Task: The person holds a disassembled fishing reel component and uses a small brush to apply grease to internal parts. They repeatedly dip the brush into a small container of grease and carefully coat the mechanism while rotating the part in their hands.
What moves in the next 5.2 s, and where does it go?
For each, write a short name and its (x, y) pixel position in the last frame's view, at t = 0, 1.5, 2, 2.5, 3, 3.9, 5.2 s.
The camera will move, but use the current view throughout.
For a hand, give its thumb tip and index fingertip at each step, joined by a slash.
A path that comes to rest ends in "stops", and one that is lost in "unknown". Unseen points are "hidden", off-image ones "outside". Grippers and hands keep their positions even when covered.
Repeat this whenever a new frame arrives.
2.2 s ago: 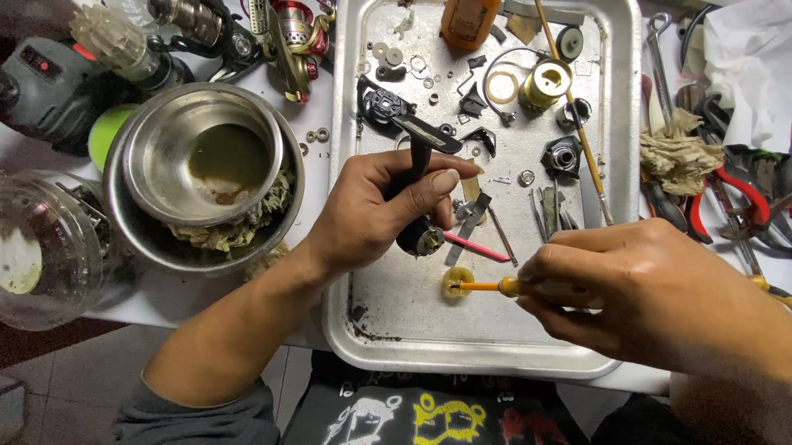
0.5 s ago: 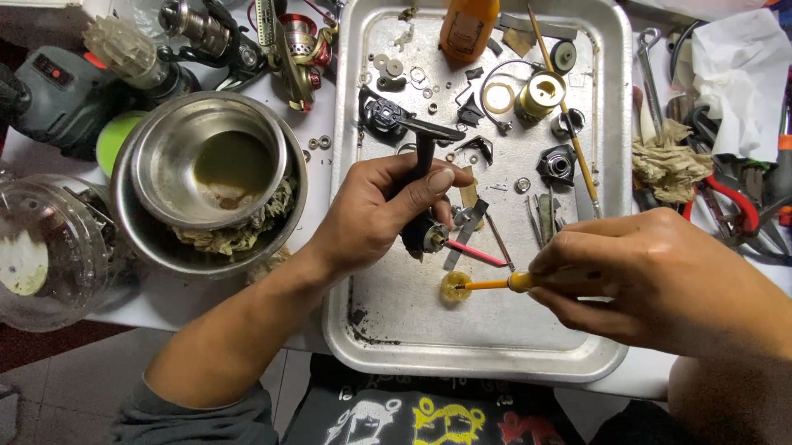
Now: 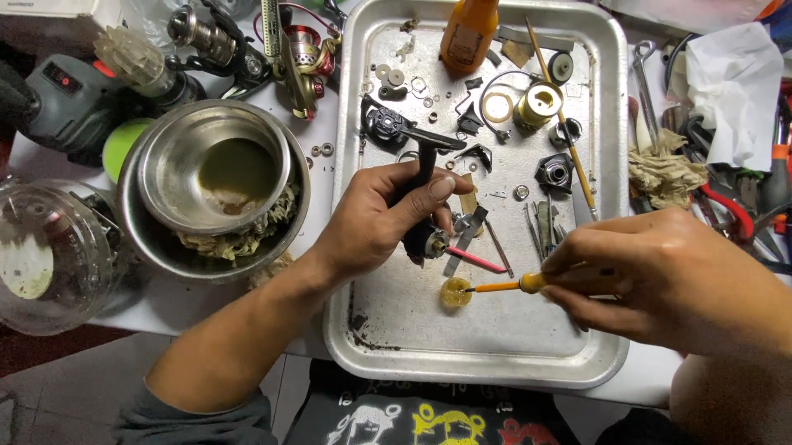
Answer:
black fishing reel body: (422, 203) (424, 191) (425, 194) (426, 194) (423, 194) (414, 185) (411, 181)
yellow-handled screwdriver: (541, 282) (607, 254) (597, 252) (598, 253) (600, 250) (591, 229) (582, 201)
left hand: (446, 187)/(465, 191) (440, 183)/(461, 179) (446, 191)/(466, 183) (451, 199)/(468, 183) (459, 224)/(470, 181) (453, 207)/(458, 166) (453, 201)/(456, 159)
right hand: (549, 301)/(552, 288) (644, 274)/(647, 231) (623, 271)/(628, 232) (622, 269)/(626, 233) (629, 267)/(638, 231) (643, 265)/(661, 195) (665, 203)/(655, 158)

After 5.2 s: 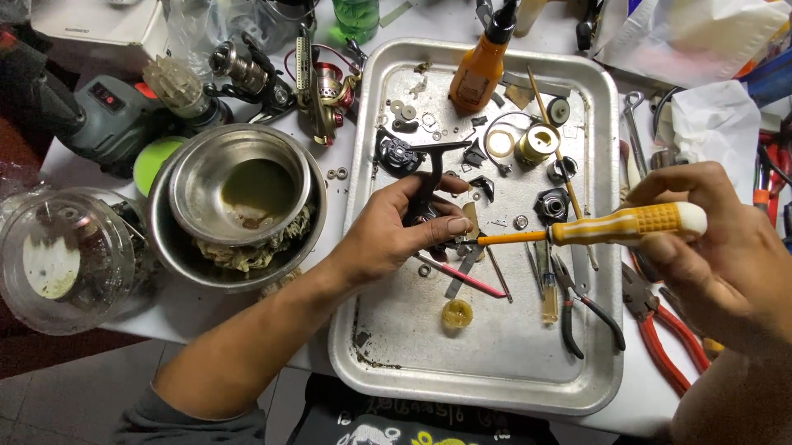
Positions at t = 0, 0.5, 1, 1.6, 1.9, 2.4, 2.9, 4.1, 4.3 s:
black fishing reel body: (423, 206) (415, 200) (345, 167) (336, 171) (344, 170) (421, 219) (419, 221) (430, 238) (431, 237)
yellow-handled screwdriver: (578, 232) (619, 223) (501, 208) (417, 239) (435, 233) (610, 202) (599, 212) (596, 236) (595, 236)
left hand: (462, 226)/(464, 189) (456, 214)/(456, 178) (350, 142)/(383, 144) (345, 142)/(378, 145) (358, 144)/(386, 146) (453, 220)/(460, 197) (452, 214)/(458, 204) (466, 245)/(467, 235) (466, 248)/(464, 238)
right hand: (651, 237)/(643, 197) (709, 208)/(674, 242) (536, 229)/(545, 198) (438, 257)/(445, 230) (462, 248)/(469, 219) (684, 214)/(674, 182) (670, 223)/(665, 191) (656, 257)/(639, 214) (656, 254)/(636, 211)

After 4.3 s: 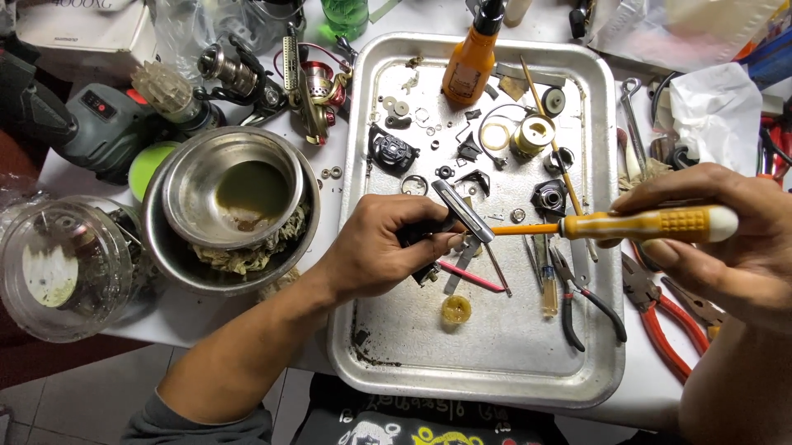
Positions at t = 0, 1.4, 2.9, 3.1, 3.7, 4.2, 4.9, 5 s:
yellow-handled screwdriver: (589, 227) (514, 294) (514, 296) (512, 298) (514, 300) (620, 285) (580, 282) (581, 283)
left hand: (458, 243)/(457, 234) (455, 230)/(466, 207) (456, 231)/(468, 211) (455, 231)/(467, 211) (455, 232)/(467, 211) (445, 216)/(459, 212) (445, 208)/(459, 209) (446, 208)/(460, 209)
right hand: (652, 244)/(630, 201) (529, 313)/(520, 288) (524, 316)/(519, 293) (522, 318)/(519, 295) (522, 322)/(519, 299) (661, 303)/(636, 274) (628, 311)/(630, 251) (626, 312)/(631, 252)

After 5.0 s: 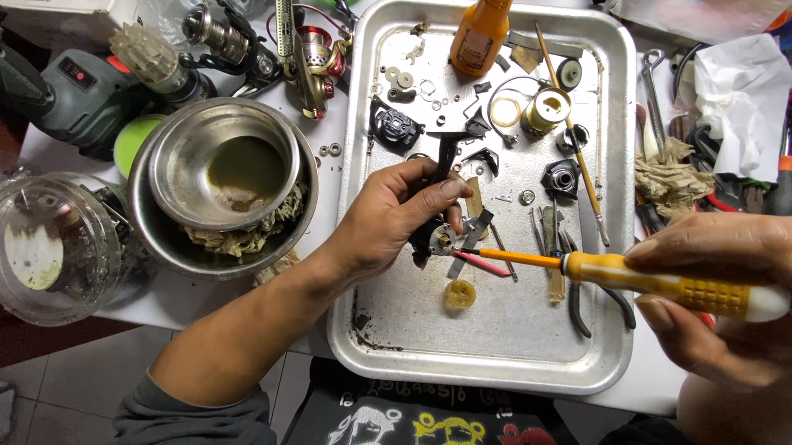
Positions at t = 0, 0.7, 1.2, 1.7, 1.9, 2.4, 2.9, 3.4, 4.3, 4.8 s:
black fishing reel body: (436, 200) (433, 197) (427, 191) (422, 186) (420, 183) (415, 180) (414, 176) (415, 174) (418, 180) (420, 184)
yellow-handled screwdriver: (600, 271) (587, 269) (577, 256) (568, 252) (563, 245) (556, 246) (553, 239) (548, 229) (600, 233) (573, 236)
left hand: (456, 188)/(470, 190) (454, 184)/(465, 187) (447, 176)/(459, 179) (443, 169)/(454, 171) (440, 165)/(447, 168) (439, 160)/(442, 167) (436, 158)/(442, 159) (434, 154)/(440, 161) (439, 162)/(453, 160) (444, 167)/(451, 170)
right hand: (649, 303)/(657, 239) (625, 303)/(639, 242) (635, 302)/(639, 232) (656, 316)/(660, 262) (627, 285)/(662, 228) (615, 288)/(641, 249) (620, 257)/(665, 262) (625, 256)/(646, 253) (651, 283)/(685, 213) (615, 276)/(638, 217)

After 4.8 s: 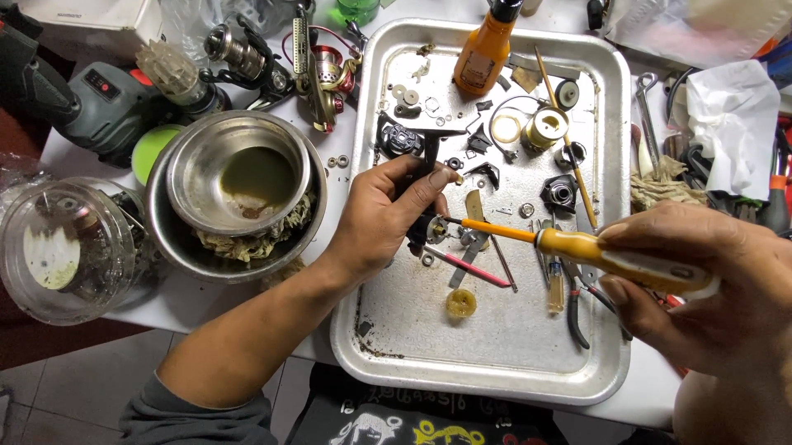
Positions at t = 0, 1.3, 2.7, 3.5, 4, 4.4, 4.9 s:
black fishing reel body: (424, 194) (428, 197) (415, 185) (412, 180) (412, 180) (417, 184) (419, 187)
yellow-handled screwdriver: (568, 245) (564, 249) (551, 222) (547, 236) (542, 249) stops
left hand: (447, 179)/(453, 182) (449, 181)/(461, 181) (436, 174)/(439, 170) (428, 160)/(437, 158) (428, 160)/(437, 163) (435, 165)/(442, 172) (438, 170)/(441, 173)
right hand: (608, 283)/(629, 228) (599, 283)/(611, 244) (639, 217)/(617, 272) (600, 254)/(586, 217) (584, 281)/(573, 258) (610, 288)/(564, 279) (589, 287)/(577, 240)

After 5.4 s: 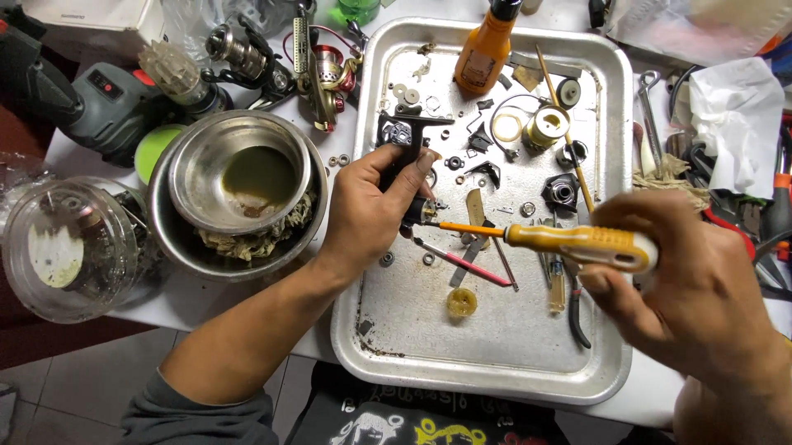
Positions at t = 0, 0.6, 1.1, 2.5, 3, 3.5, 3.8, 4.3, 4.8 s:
yellow-handled screwdriver: (532, 236) (529, 246) (557, 233) (547, 243) (537, 237) (532, 219) (535, 225) (530, 221) (534, 227)
left hand: (429, 163)/(435, 161) (428, 159)/(432, 157) (429, 157)/(441, 159) (440, 171)/(447, 171) (436, 165)/(442, 163) (428, 156)/(433, 153) (428, 159)/(434, 156) (427, 153)/(430, 155) (427, 156)/(435, 148)
right hand: (591, 274)/(618, 209) (580, 285)/(592, 231) (617, 263)/(637, 206) (583, 275)/(602, 229) (583, 264)/(624, 252) (581, 225)/(611, 219) (564, 264)/(598, 219) (563, 243)/(581, 206) (555, 265)/(569, 217)

